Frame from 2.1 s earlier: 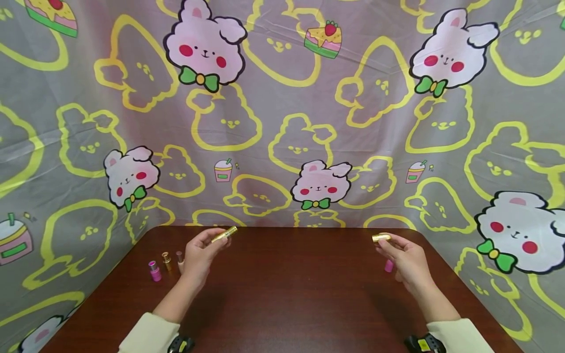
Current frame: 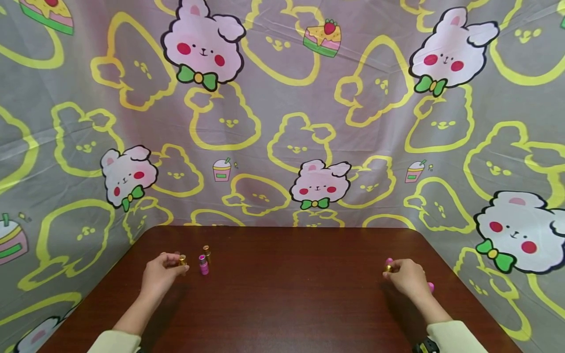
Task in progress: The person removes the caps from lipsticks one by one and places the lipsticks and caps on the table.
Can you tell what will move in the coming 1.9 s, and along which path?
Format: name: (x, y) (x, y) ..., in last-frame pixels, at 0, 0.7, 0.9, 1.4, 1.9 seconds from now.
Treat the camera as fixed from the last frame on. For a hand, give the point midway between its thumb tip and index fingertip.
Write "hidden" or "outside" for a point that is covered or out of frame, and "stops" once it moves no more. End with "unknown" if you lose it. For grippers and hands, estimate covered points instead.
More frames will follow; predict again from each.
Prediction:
gold lipstick tube: (183, 263) (186, 272) (185, 274) stops
left hand: (182, 265) (185, 274) (185, 276) stops
right hand: (387, 275) (386, 282) stops

